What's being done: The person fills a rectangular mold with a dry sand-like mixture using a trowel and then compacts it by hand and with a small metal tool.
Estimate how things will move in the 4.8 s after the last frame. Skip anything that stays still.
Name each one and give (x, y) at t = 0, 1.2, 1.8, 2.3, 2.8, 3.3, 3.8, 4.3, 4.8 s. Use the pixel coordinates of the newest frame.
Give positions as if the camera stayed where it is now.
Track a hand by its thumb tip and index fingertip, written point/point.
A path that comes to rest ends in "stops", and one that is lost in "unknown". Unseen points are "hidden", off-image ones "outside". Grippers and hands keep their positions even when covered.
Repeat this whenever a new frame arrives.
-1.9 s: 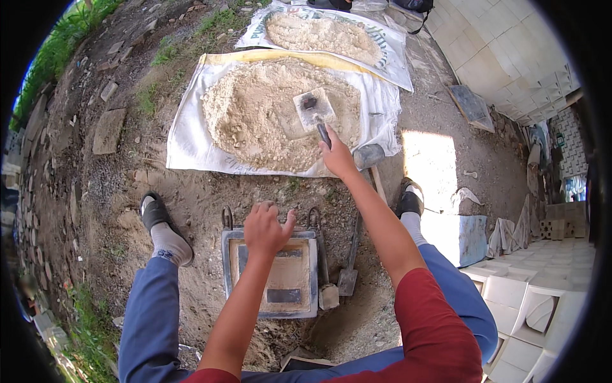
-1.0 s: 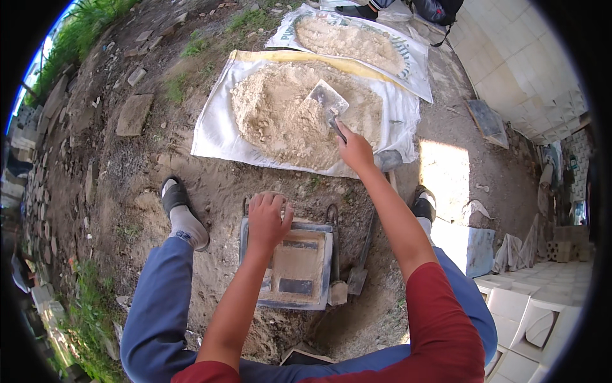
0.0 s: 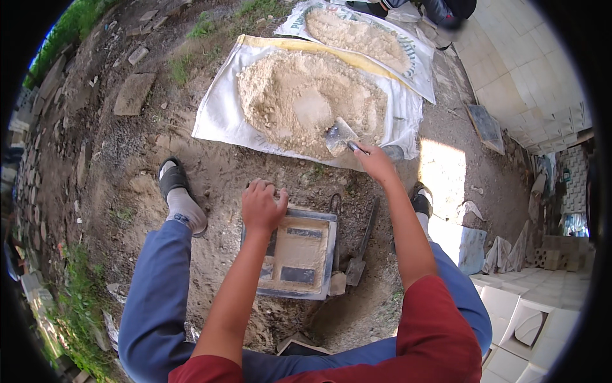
square-bladed metal trowel with dark handle: (343, 140) (313, 82) (340, 125) (332, 133) (315, 105) (321, 103) (326, 102) (326, 103) (325, 107)
right hand: (356, 151)/(356, 143) (333, 94)/(327, 93) (358, 141)/(359, 141) (346, 147)/(347, 146) (322, 111)/(325, 109) (330, 117)/(331, 115) (338, 116)/(340, 112) (335, 119)/(337, 118) (337, 123)/(338, 121)

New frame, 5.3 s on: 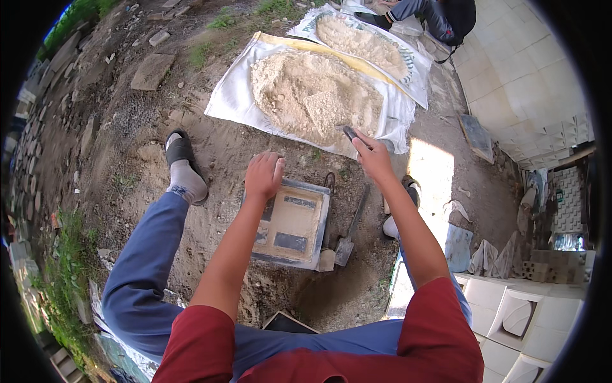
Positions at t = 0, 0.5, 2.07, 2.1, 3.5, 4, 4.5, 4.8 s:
square-bladed metal trowel with dark handle: (333, 117) (309, 216) (307, 224) (307, 224) (315, 215) (339, 224) (354, 220) (355, 219)
left hand: (281, 160)/(278, 160) (255, 215)/(259, 192) (261, 219)/(258, 193) (261, 218)/(258, 193) (268, 222)/(261, 196) (284, 223)/(263, 200) (308, 201)/(285, 179) (329, 215)/(316, 188)
right hand: (354, 140)/(353, 132) (337, 240)/(334, 224) (328, 248)/(328, 232) (329, 248)/(329, 232) (337, 258)/(333, 243) (348, 261)/(352, 243) (361, 256)/(367, 241) (362, 254)/(367, 239)

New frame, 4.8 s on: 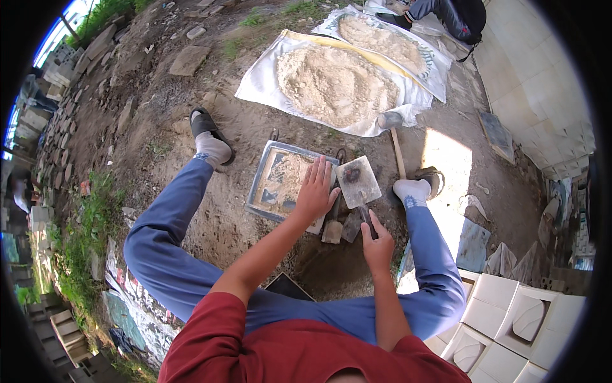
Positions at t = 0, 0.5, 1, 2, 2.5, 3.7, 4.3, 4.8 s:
square-bladed metal trowel with dark handle: (360, 190) (354, 189) (359, 186) (324, 119) (323, 94) (337, 108) (325, 86) (334, 76)
left hand: (337, 187)/(325, 161) (292, 173)/(287, 149) (302, 190)/(302, 163) (297, 156)/(291, 134) (288, 134)/(280, 126) (289, 139)/(282, 143) (287, 138)/(280, 140) (293, 140)/(287, 141)
right hand: (365, 224)/(371, 211) (361, 224)/(367, 211) (365, 221)/(372, 209) (330, 131)/(334, 128) (337, 101)/(333, 100) (344, 116)/(346, 112) (339, 91)/(334, 95) (339, 83)/(343, 80)

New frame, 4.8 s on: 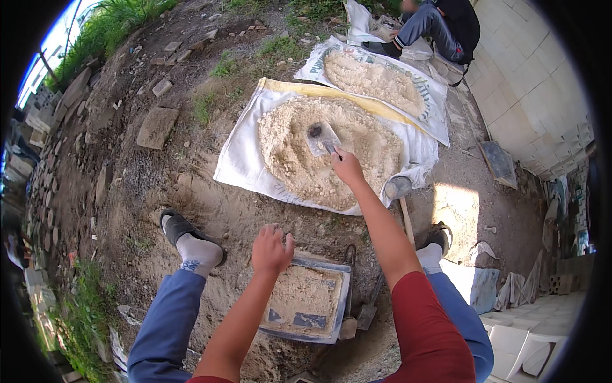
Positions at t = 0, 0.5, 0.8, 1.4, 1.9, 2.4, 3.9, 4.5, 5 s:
square-bladed metal trowel with dark handle: (325, 143) (347, 174) (338, 179) (316, 155) (324, 148) (326, 148) (313, 299) (295, 321) (293, 320)
left hand: (289, 237)/(281, 237) (285, 237)/(277, 238) (284, 237)/(277, 238) (287, 239)/(279, 238) (282, 238)/(277, 239) (282, 238)/(276, 237) (247, 297)/(256, 274) (252, 313)/(254, 281) (255, 313)/(255, 279)
right hand: (333, 152)/(335, 146) (362, 186)/(363, 180) (351, 188)/(351, 183) (324, 164)/(326, 160) (335, 164)/(337, 158) (337, 167)/(339, 163) (358, 311)/(349, 295) (326, 327)/(321, 314) (324, 327)/(318, 312)

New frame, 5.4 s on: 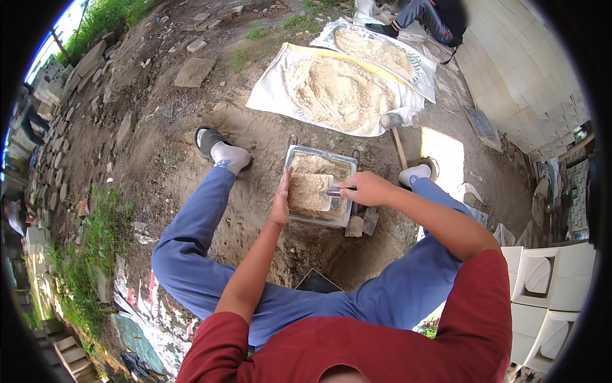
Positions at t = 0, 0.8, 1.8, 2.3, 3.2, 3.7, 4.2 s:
square-bladed metal trowel with dark handle: (318, 192) (337, 187) (363, 173) (385, 164) (361, 95) (350, 107) (355, 111)
left hand: (289, 188)/(290, 166) (305, 195)/(301, 172) (320, 178)/(310, 159) (334, 181)/(325, 161) (317, 148)/(313, 133) (317, 152)/(315, 149) (318, 153)/(315, 154)
right hand: (344, 194)/(337, 188) (357, 189)/(351, 183) (381, 179)/(375, 174) (400, 172)/(396, 167) (371, 106)/(370, 102) (360, 114)/(360, 112) (364, 119)/(365, 115)

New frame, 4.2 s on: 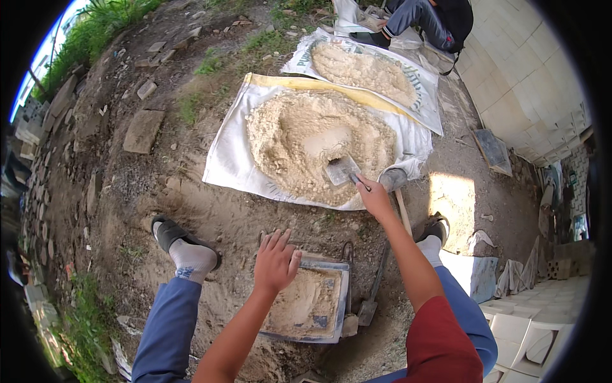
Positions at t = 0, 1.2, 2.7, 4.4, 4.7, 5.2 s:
square-bladed metal trowel with dark handle: (345, 171) (326, 154) (329, 145) (360, 274) (351, 308) (339, 307)
left hand: (298, 252)/(295, 248) (297, 251)/(294, 249) (296, 249)/(293, 247) (292, 276)/(288, 253) (301, 295)/(294, 271) (307, 308)/(299, 283)
right hand: (358, 183)/(358, 174) (342, 164)/(340, 161) (346, 161)/(347, 156) (395, 297)/(391, 279) (377, 330)/(378, 311) (358, 335)/(361, 317)

